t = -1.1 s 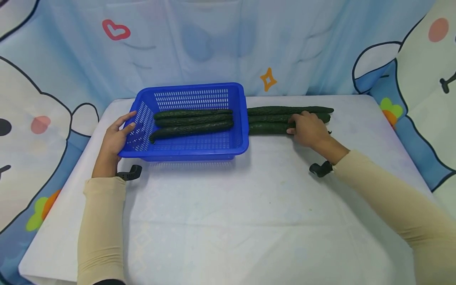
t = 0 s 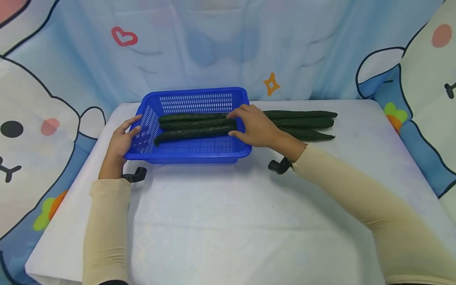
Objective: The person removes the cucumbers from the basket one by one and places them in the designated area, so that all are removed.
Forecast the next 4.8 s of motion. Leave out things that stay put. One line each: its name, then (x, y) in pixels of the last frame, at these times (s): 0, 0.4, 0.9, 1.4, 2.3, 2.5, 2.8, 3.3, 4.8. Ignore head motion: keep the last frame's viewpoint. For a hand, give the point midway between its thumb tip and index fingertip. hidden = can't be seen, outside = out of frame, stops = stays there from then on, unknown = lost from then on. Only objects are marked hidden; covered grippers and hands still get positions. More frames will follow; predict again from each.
dark green cucumber with a curled tip: (195, 133) (195, 133) (195, 133) (195, 134) (193, 145) (193, 145) (192, 145) (192, 145) (189, 143)
right hand: (241, 127) (231, 128) (227, 128) (230, 131) (230, 136) (231, 138) (230, 136) (227, 132) (217, 136)

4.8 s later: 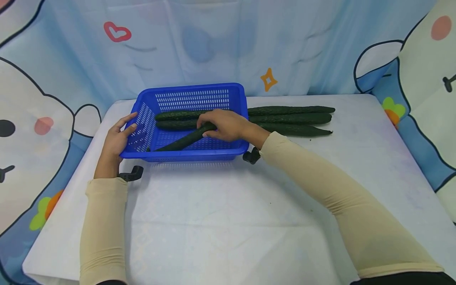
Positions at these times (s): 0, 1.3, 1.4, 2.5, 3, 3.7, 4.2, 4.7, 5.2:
dark green cucumber with a curled tip: (186, 141) (186, 121) (186, 120) (193, 112) (207, 112) (225, 129) (252, 132) (273, 126) (298, 119)
right hand: (214, 133) (217, 114) (218, 114) (228, 108) (249, 108) (265, 125) (292, 129) (315, 122) (340, 117)

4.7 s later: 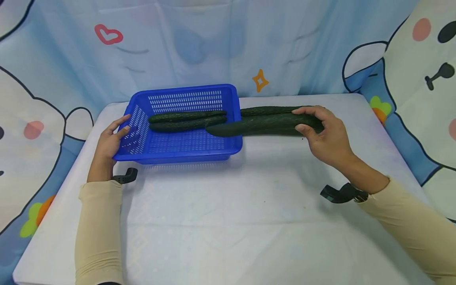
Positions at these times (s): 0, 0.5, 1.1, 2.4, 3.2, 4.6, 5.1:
dark green cucumber with a curled tip: (264, 126) (286, 118) (288, 120) (273, 134) (272, 136) (264, 138) (264, 138)
right hand: (305, 121) (329, 116) (329, 119) (307, 132) (306, 135) (298, 135) (282, 129)

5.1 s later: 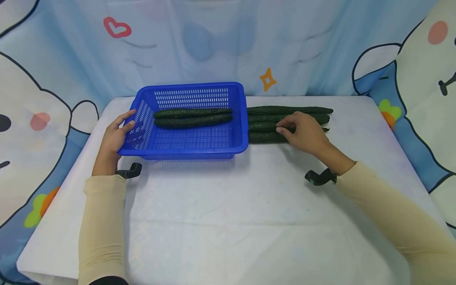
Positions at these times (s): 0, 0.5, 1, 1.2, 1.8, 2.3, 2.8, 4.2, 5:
long dark green cucumber: (193, 122) (193, 122) (193, 122) (193, 122) (193, 122) (193, 123) (191, 128) (190, 135) (187, 134)
right hand: (288, 130) (257, 119) (231, 119) (228, 119) (227, 121) (225, 123) (223, 125) (230, 129) (223, 127)

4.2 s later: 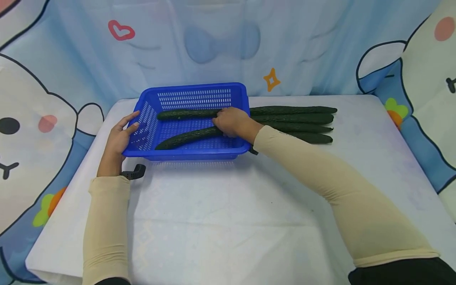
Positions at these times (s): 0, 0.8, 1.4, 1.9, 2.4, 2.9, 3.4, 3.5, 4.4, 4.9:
long dark green cucumber: (193, 135) (190, 134) (187, 134) (187, 135) (187, 135) (188, 132) (186, 128) (185, 128) (186, 117) (195, 115)
right hand: (232, 129) (226, 128) (220, 129) (217, 130) (219, 129) (218, 124) (218, 119) (218, 118) (221, 111) (230, 111)

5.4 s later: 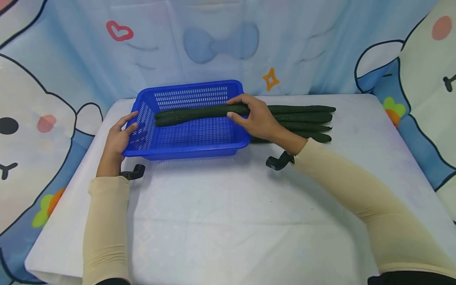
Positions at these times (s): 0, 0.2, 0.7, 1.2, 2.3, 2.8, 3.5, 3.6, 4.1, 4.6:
long dark green cucumber: (204, 112) (212, 113) (235, 117) (265, 125) (296, 157) (303, 150) (293, 144) (291, 143) (288, 144) (287, 145)
right hand: (241, 111) (250, 113) (276, 118) (308, 129) (337, 156) (340, 152) (327, 144) (326, 144) stops

